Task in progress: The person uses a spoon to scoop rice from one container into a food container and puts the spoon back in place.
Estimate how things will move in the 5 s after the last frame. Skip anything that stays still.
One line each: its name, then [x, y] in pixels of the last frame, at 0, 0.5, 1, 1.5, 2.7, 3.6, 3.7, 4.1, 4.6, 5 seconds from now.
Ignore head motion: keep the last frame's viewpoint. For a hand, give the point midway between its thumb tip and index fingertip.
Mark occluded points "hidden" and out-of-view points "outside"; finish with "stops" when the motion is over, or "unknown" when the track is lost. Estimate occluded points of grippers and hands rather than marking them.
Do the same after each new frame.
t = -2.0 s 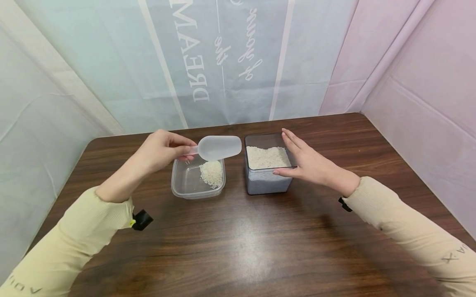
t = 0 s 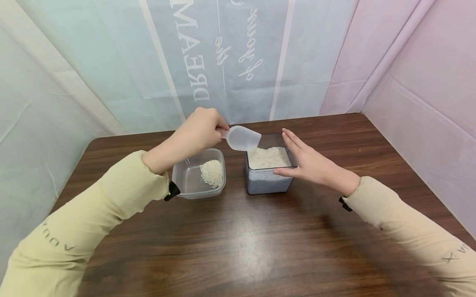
translucent plastic scoop: [241, 138] [246, 138] [252, 138] [260, 142] [259, 147] [258, 149] [258, 149] [257, 149] [259, 151] [261, 153]
left hand: [223, 135] [225, 131] [241, 129] [252, 133] [255, 133] [256, 132] [255, 131] [254, 131] [261, 134] [264, 138]

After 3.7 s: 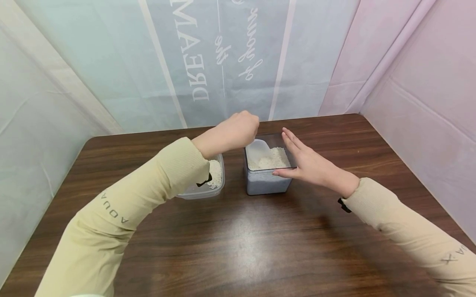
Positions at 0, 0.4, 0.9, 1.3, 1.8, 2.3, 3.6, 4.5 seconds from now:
translucent plastic scoop: [257, 149] [257, 150] [258, 152] [261, 154] [261, 155] [261, 154] hidden [269, 155]
left hand: [255, 132] [254, 132] [260, 135] [264, 139] [263, 140] [264, 140] [271, 149] [268, 152]

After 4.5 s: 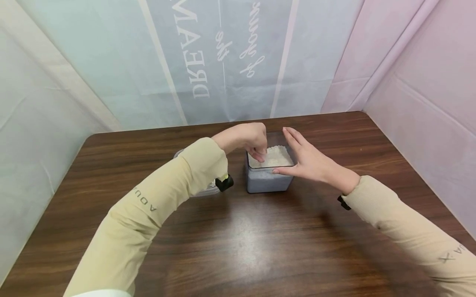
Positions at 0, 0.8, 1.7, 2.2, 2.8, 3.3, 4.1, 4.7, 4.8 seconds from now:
translucent plastic scoop: [270, 154] [269, 154] [269, 154] [268, 154] [267, 156] [265, 155] [264, 150] [261, 150] [260, 150]
left hand: [269, 152] [267, 152] [260, 150] [254, 150] [251, 152] [247, 152] [243, 148] [238, 148] [237, 148]

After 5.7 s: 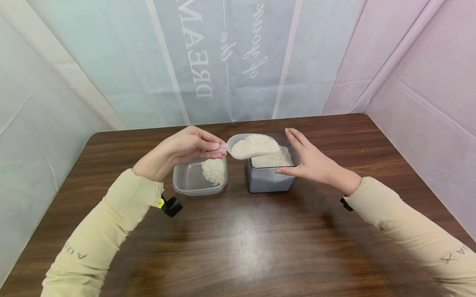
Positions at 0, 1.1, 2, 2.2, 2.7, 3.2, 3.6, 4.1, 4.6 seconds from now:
translucent plastic scoop: [249, 146] [224, 150] [206, 160] [203, 161] [197, 166] [193, 171] [194, 174] stops
left hand: [224, 147] [199, 152] [181, 163] [180, 165] [175, 169] [171, 174] stops

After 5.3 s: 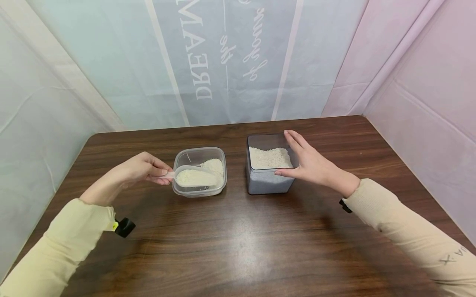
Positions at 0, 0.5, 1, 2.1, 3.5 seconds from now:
translucent plastic scoop: [193, 177] [193, 176] [192, 172] [194, 157] [216, 141]
left hand: [171, 173] [173, 171] [174, 169] [174, 154] [197, 138]

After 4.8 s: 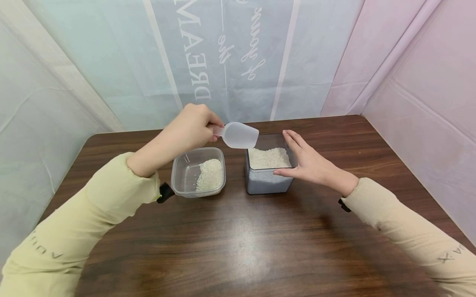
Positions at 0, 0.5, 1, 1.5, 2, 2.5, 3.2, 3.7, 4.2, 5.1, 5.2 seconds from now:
translucent plastic scoop: [237, 135] [241, 137] [249, 137] [255, 140] [260, 142] [261, 145] [260, 148] [259, 153] [261, 156] hidden hidden
left hand: [220, 131] [224, 132] [232, 131] [244, 132] [252, 133] [255, 133] [254, 136] [255, 143] [262, 144] [268, 152] [268, 152]

